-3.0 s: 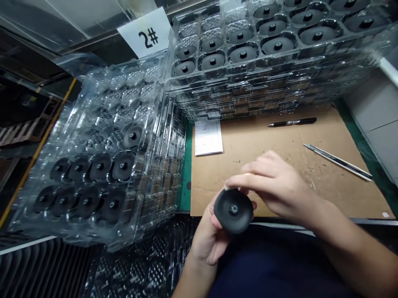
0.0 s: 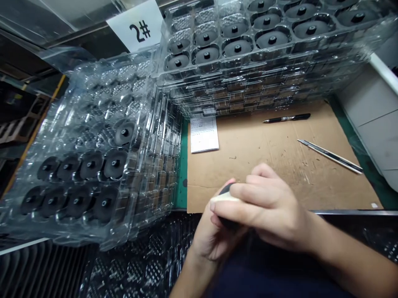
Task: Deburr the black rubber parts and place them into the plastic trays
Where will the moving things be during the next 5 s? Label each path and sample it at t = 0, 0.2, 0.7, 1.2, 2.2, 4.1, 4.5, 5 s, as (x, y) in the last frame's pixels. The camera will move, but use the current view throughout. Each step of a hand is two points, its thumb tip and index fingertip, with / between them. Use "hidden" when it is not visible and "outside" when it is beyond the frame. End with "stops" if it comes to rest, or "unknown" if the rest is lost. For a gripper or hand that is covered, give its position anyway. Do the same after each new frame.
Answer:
black oval rubber part: (229, 207) (236, 217) (247, 215) (237, 208) (228, 202) hidden (236, 208) (237, 207)
cream wedge-shaped sponge: hidden (235, 173) hidden hidden hidden hidden (240, 179) (237, 176)
left hand: (229, 210)/(235, 184) (226, 223)/(237, 190) (239, 221)/(248, 192) (223, 212)/(232, 184) (218, 210)/(224, 184) unknown
right hand: (240, 205)/(222, 201) (253, 176)/(241, 169) (266, 191)/(252, 179) (246, 193)/(229, 191) (247, 189)/(230, 180) (229, 212)/(213, 204) (246, 174)/(240, 172) (246, 176)/(240, 174)

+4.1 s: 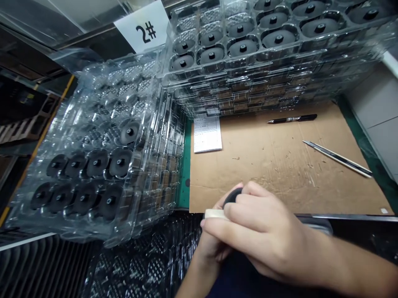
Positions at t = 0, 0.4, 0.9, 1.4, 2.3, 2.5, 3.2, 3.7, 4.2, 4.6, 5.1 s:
black oval rubber part: hidden (240, 208) (241, 207) (239, 204) (219, 189) (217, 192) (228, 198) (232, 196) (228, 190) (225, 188) (225, 187)
cream wedge-shaped sponge: (215, 214) (247, 179) (246, 177) (246, 176) (222, 197) (241, 207) (253, 185) (259, 181) stops
silver and black utility knife: (338, 159) (338, 159) (338, 159) (338, 159) (338, 159) (338, 159) (338, 159) (338, 159) (302, 166) (263, 191) (263, 197)
right hand: (232, 211)/(216, 204) (249, 174)/(243, 171) (249, 176)/(244, 174) (249, 177)/(244, 172) (251, 212)/(234, 203) (251, 216)/(233, 206) (256, 183)/(248, 180) (306, 153)/(309, 147) (282, 162)/(279, 160) (261, 193)/(251, 184) (262, 199)/(246, 187)

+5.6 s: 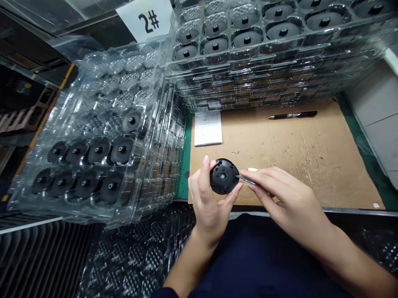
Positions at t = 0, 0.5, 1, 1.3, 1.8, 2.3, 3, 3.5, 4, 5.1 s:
black oval rubber part: (223, 176) (228, 179) (236, 183) (239, 185) (239, 187) (242, 193) (275, 207) hidden hidden hidden
silver and black utility knife: (258, 185) (266, 184) (281, 187) (286, 188) (286, 189) (291, 191) (308, 158) (308, 158) (308, 158) (290, 153)
left hand: (239, 186)/(205, 162) (245, 190)/(212, 164) (248, 190)/(230, 174) (250, 192)/(231, 173) (251, 197)/(227, 170) (256, 205)/(231, 171) (282, 219)/(260, 176) (349, 283)/(352, 254) (321, 276)/(322, 258) (228, 163)/(232, 162)
right hand: (256, 189)/(241, 176) (256, 184)/(245, 173) (256, 188)/(251, 190) (257, 190)/(253, 192) (258, 192)/(254, 193) (282, 179)/(277, 188) (299, 211)/(293, 190) outside unknown

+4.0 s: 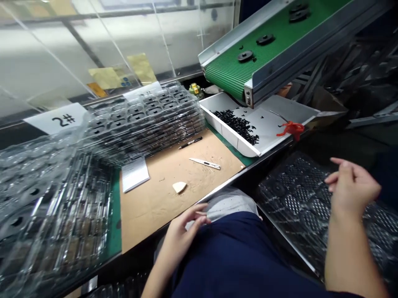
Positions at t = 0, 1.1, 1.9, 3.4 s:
silver and black utility knife: (205, 163) (196, 166) (190, 170) (190, 170)
left hand: (204, 218)/(207, 210) (155, 194)/(160, 192) stops
right hand: (339, 167)/(338, 157) (198, 169)/(196, 164) (194, 173)/(187, 164) (194, 172)/(187, 163)

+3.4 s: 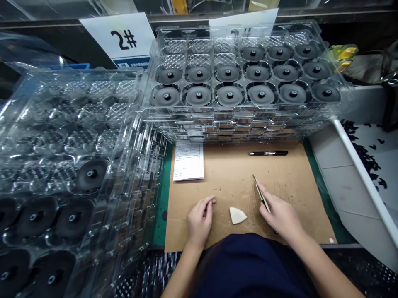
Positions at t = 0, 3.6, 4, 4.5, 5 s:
silver and black utility knife: (263, 199) hidden hidden hidden (273, 188)

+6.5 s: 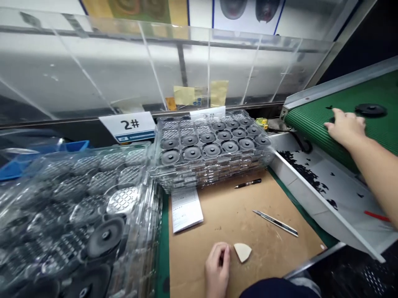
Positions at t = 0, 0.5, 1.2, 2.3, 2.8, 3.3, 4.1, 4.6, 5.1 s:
black oval rubber part: (333, 122) (264, 269) (238, 287) (255, 268) (258, 268) (262, 268) (236, 246) (246, 249) (249, 267)
cream wedge-shaped sponge: (243, 252) (243, 252) hidden (242, 262) (253, 246) (239, 245) (244, 263) (246, 235) (260, 233)
left hand: (229, 249)/(233, 254) (250, 283)/(236, 242) outside/(225, 267) outside/(253, 247) unknown
right hand: (319, 115)/(339, 108) (261, 281)/(245, 247) (247, 277)/(238, 270) (275, 292)/(261, 280) (273, 263)/(260, 260) (262, 235)/(250, 231) (247, 249)/(235, 246) (262, 241)/(249, 238) (258, 236)/(254, 230)

